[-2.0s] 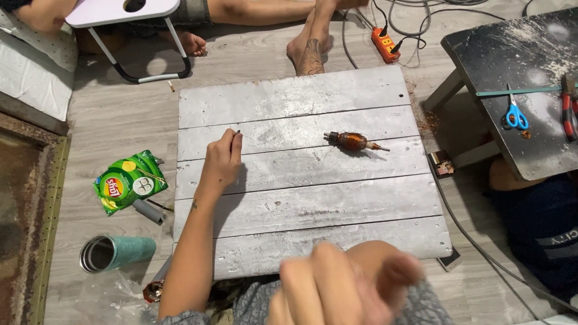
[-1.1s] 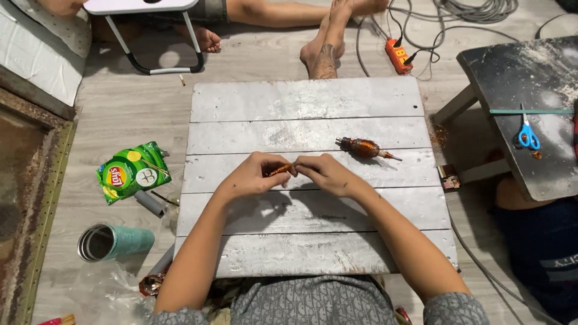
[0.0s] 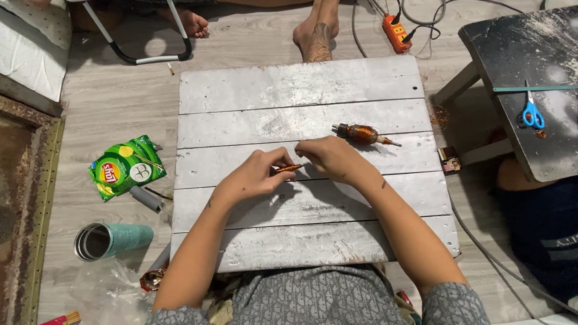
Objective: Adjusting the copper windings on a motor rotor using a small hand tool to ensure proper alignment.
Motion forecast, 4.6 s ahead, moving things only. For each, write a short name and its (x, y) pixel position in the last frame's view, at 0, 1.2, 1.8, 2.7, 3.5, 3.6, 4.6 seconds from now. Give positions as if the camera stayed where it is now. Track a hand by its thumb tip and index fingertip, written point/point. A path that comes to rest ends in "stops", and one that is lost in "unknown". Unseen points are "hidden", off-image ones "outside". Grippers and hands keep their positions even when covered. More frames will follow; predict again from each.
thin hand tool wrapped with copper wire: (286, 169) (287, 165) (288, 166) (287, 150) (289, 149) (289, 150) (278, 145)
left hand: (290, 173)/(289, 167) (289, 166)/(289, 173) (289, 169)/(289, 166) (294, 147)/(289, 162) (296, 147)/(290, 164) (297, 147)/(289, 164) (285, 144)/(280, 159)
right hand: (308, 150)/(296, 149) (298, 157)/(304, 155) (299, 148)/(301, 153) (338, 152)/(335, 128) (345, 149)/(344, 129) (348, 147)/(348, 129) (355, 144)/(353, 124)

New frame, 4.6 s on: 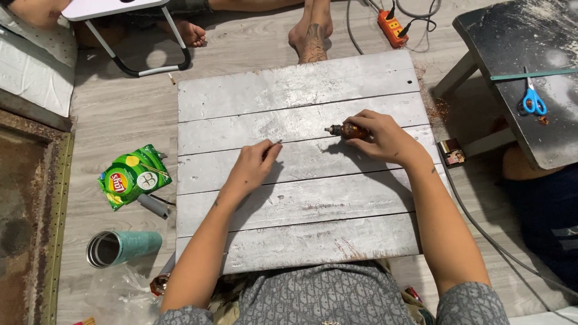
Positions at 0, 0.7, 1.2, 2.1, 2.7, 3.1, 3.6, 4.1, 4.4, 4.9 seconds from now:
copper-wound motor rotor: (355, 132) (341, 148) (350, 123) (367, 108) (344, 165) (371, 100) (384, 179) (382, 98) (404, 108) (373, 155)
thin hand tool wrapped with copper wire: (272, 146) (247, 134) (245, 135) (243, 134) (217, 126) (231, 137) (216, 126) (213, 141) (198, 124) (173, 118)
left hand: (279, 146)/(275, 160) (256, 131)/(250, 143) (254, 131)/(252, 145) (252, 130)/(251, 147) (225, 119)/(224, 137) (240, 131)/(235, 145) (224, 121)/(221, 133) (227, 136)/(220, 142) (208, 119)/(205, 130) (183, 114)/(183, 127)
right hand: (349, 142)/(346, 122) (337, 159)/(331, 138) (341, 133)/(345, 117) (374, 106)/(355, 102) (346, 173)/(338, 160) (359, 106)/(369, 90) (391, 191)/(365, 180) (370, 107)/(382, 87) (416, 105)/(397, 108) (368, 169)/(363, 149)

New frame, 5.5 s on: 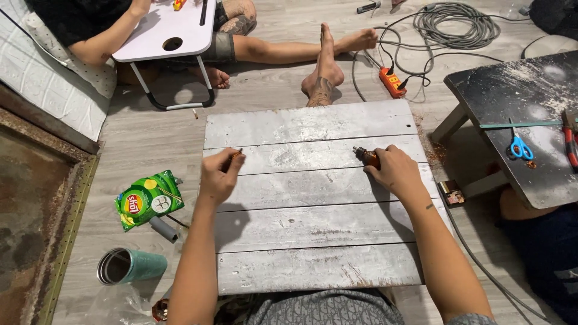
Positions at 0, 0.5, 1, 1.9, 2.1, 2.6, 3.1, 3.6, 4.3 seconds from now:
thin hand tool wrapped with copper wire: (233, 155) (277, 175) (281, 191) (294, 197) (282, 178) (285, 185) (294, 190) (294, 198) (299, 194)
left hand: (247, 153)/(245, 164) (284, 177)/(283, 179) (293, 195)/(291, 200) (298, 201)/(294, 201) (285, 185)/(283, 183) (289, 191)/(284, 189) (293, 198)/(290, 199) (298, 205)/(294, 205) (303, 200)/(299, 199)
right hand: (369, 171)/(378, 153) (332, 169)/(334, 136) (303, 187)/(305, 194) (309, 189)/(307, 191) (304, 193)/(305, 199) (307, 193)/(300, 195) (306, 195)/(305, 198) (308, 192)/(310, 193) (317, 192)/(317, 196)

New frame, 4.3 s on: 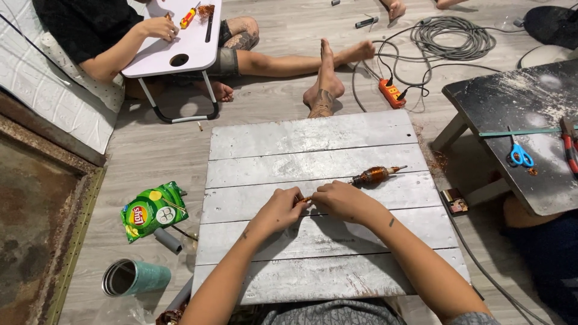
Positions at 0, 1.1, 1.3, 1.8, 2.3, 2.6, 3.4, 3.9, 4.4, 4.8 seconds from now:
thin hand tool wrapped with copper wire: (302, 200) (316, 189) (322, 209) (312, 189) (325, 201) (323, 199) (330, 204) (325, 189) (328, 185) (327, 183)
left hand: (306, 206)/(301, 206) (319, 195)/(316, 192) (327, 212)/(323, 210) (315, 193)/(311, 192) (330, 205)/(327, 201) (325, 203)/(320, 202) (331, 204)/(328, 205) (327, 188)/(322, 201) (337, 182)/(327, 201) (336, 180)/(328, 198)
right hand: (320, 199)/(319, 203) (334, 196)/(325, 198) (335, 194)/(329, 197) (338, 200)/(327, 199) (340, 192)/(329, 194) (337, 194)/(330, 198) (345, 190)/(337, 193) (335, 192)/(337, 194) (359, 186)/(355, 166) (357, 190)/(350, 165)

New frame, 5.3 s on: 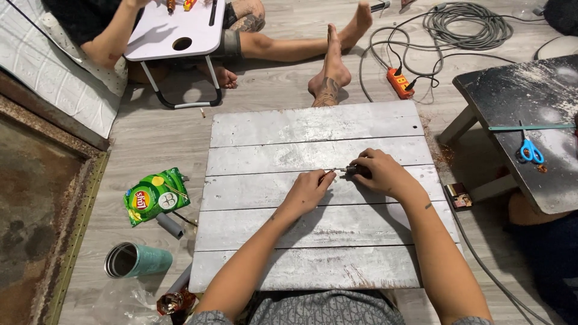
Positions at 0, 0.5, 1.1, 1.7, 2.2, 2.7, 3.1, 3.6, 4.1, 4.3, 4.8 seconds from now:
copper-wound motor rotor: (364, 170) (364, 163) (363, 158) (360, 192) (367, 169) (359, 206) (355, 206) (354, 193) (370, 161) (385, 160) (376, 175)
thin hand tool wrapped with copper wire: (325, 173) (324, 170) (314, 166) (296, 153) (312, 164) (270, 149) (290, 129) (290, 110) (308, 228) (316, 238) (274, 144)
left hand: (334, 172)/(325, 190) (329, 168)/(323, 187) (317, 161)/(311, 185) (302, 150)/(298, 172) (319, 163)/(306, 178) (275, 146)/(271, 167) (296, 128)/(288, 148) (298, 107)/(291, 129) (317, 219)/(308, 241) (322, 244)/(308, 252) (278, 147)/(276, 146)
right hand: (356, 178)/(354, 165) (358, 168)/(356, 156) (352, 158)/(354, 149) (351, 196)/(347, 197) (356, 172)/(357, 166) (347, 208)/(347, 217) (344, 212)/(344, 212) (339, 196)/(345, 199) (358, 161)/(362, 173) (372, 160)/(374, 171) (364, 180)/(369, 188)

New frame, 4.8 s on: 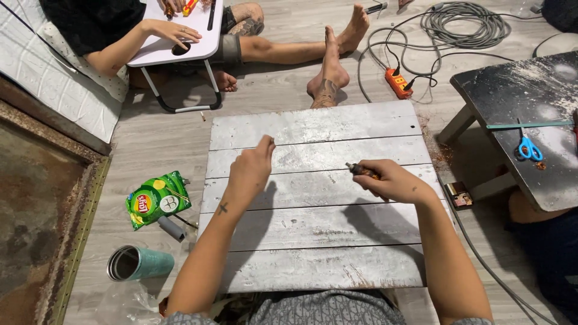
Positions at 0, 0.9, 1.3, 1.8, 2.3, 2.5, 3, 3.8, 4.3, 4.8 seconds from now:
copper-wound motor rotor: (368, 173) (365, 171) (360, 178) (364, 165) (367, 161) (368, 160) (368, 162) (367, 162) (367, 155) (368, 155)
thin hand tool wrapped with copper wire: (269, 144) (281, 158) (280, 158) (278, 158) (272, 155) (273, 154) (273, 156) (268, 155) (256, 152) (247, 152)
left hand: (273, 148)/(271, 147) (287, 155)/(289, 170) (285, 155)/(287, 170) (283, 156)/(284, 169) (279, 153)/(279, 165) (278, 153)/(278, 166) (279, 154)/(278, 167) (273, 152)/(275, 166) (261, 145)/(262, 164) (251, 144)/(247, 160)
right hand: (358, 179)/(363, 187) (354, 176)/(362, 168) (357, 188)/(354, 164) (358, 181)/(355, 159) (368, 165)/(368, 152) (368, 165)/(370, 151) (366, 168)/(363, 155) (358, 170)/(368, 163) (357, 159)/(357, 145) (362, 156)/(360, 140)

